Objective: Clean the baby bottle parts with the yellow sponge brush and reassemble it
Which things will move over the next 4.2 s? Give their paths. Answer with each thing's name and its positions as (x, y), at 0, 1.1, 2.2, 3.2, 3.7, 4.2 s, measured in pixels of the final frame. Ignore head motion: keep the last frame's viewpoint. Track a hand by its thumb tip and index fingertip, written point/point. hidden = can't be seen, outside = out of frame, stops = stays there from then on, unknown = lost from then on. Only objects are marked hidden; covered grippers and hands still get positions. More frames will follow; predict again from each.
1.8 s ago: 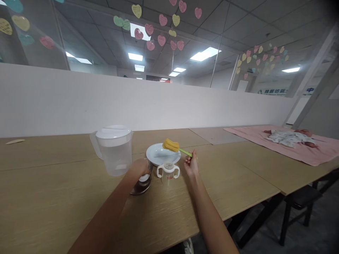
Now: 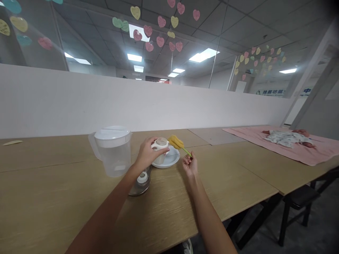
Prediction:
yellow sponge brush with green handle: (181, 146) (171, 153) (169, 154) (178, 153) (180, 150) (177, 148)
clear baby bottle with white handles: (160, 150) (153, 154) (153, 154) (146, 151) (169, 160) (177, 175)
left hand: (168, 150)/(162, 141) (161, 158)/(165, 149) (161, 158)/(165, 149) (154, 154)/(159, 148) (178, 160)/(171, 140) (186, 183)/(188, 164)
right hand: (193, 150)/(190, 154) (184, 148)/(179, 152) (181, 148)/(176, 153) (195, 152)/(191, 156) (194, 150)/(188, 152) (193, 149)/(186, 152)

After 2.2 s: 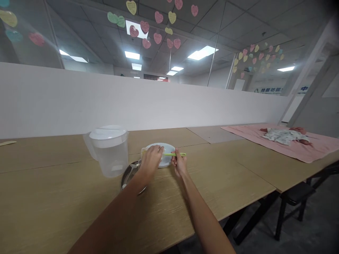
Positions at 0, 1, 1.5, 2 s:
yellow sponge brush with green handle: (166, 154) (175, 152) (178, 149) (174, 148)
clear baby bottle with white handles: (150, 154) (144, 150) (166, 160) (174, 175)
left hand: (158, 158)/(162, 148) (151, 154)/(156, 148) (175, 160)/(167, 140) (183, 183)/(185, 163)
right hand: (178, 148)/(173, 152) (193, 151)/(188, 155) (192, 149)/(185, 151) (191, 148)/(184, 151)

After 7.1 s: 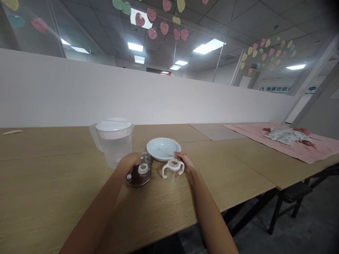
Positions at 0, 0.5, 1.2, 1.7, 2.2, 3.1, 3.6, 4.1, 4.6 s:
clear nipple with weighted straw: (146, 158) (146, 157) (161, 137) (162, 139) (163, 143) (162, 142) (164, 142) (163, 144) (164, 145)
thin wire straw brush: (166, 151) (166, 151) (166, 151) (166, 151) (175, 145) (178, 144) (179, 144) (177, 144) (177, 145)
left hand: (140, 164)/(139, 166) (139, 156)/(141, 158) (158, 140)/(162, 142) (159, 142)/(164, 143) (163, 145)/(165, 142) (162, 143)/(165, 142) (163, 143)/(166, 142) stops
right hand: (174, 153)/(177, 159) (178, 149)/(176, 153) (173, 154)/(175, 147) (178, 160)/(173, 155) (182, 147)/(180, 145) (189, 147)/(190, 145) (191, 145)/(193, 144) (191, 144)/(193, 143) (189, 144)/(190, 142)

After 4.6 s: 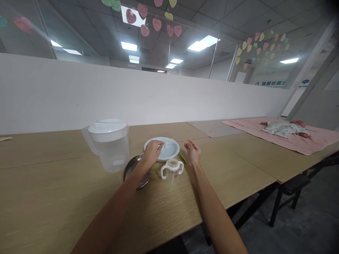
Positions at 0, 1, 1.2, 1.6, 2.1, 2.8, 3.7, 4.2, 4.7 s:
clear nipple with weighted straw: (162, 145) (168, 145) (169, 146) (170, 145) (171, 143) (174, 144) (163, 138) (153, 142) (154, 147)
thin wire straw brush: (175, 145) (174, 145) hidden hidden hidden hidden (167, 148) stops
left hand: (161, 146)/(165, 144) (166, 145)/(169, 144) (167, 147)/(171, 146) (165, 146)/(170, 145) (166, 144)/(171, 143) (166, 147)/(172, 145) (160, 139)/(162, 138) (158, 149)/(159, 152) (158, 148)/(159, 148)
right hand: (188, 142)/(189, 141) (178, 144)/(177, 143) (174, 146)/(174, 144) (176, 146)/(175, 146) (186, 142)/(185, 143) (183, 143)/(182, 144) (195, 145)/(193, 146) (192, 145)/(191, 146) (192, 146)/(191, 147)

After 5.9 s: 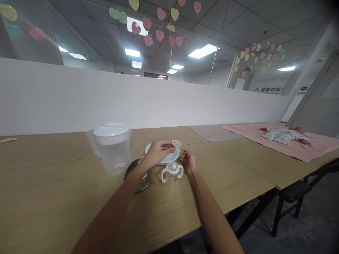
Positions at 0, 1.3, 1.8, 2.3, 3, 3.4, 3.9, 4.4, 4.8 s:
white bottle collar ring: (145, 175) (143, 166) (172, 148) (183, 155) (186, 153) (176, 162) (172, 165) (170, 165) (169, 164)
clear nipple with weighted straw: (176, 144) (172, 167) (172, 167) (173, 164) (173, 160) (174, 157) (170, 158) stops
left hand: (177, 150)/(178, 147) (140, 164)/(141, 164) (168, 148)/(169, 149) (180, 159)/(178, 161) (173, 155)/(174, 156) (173, 160)/(176, 159) (173, 161)/(169, 161) (169, 162)/(173, 153) (167, 160)/(174, 154)
right hand: (185, 151)/(183, 150) (189, 149)/(186, 147) (179, 158)/(180, 146) (178, 158)/(185, 150) (178, 156)/(186, 148) (171, 163)/(172, 161) (167, 166)/(168, 163) stops

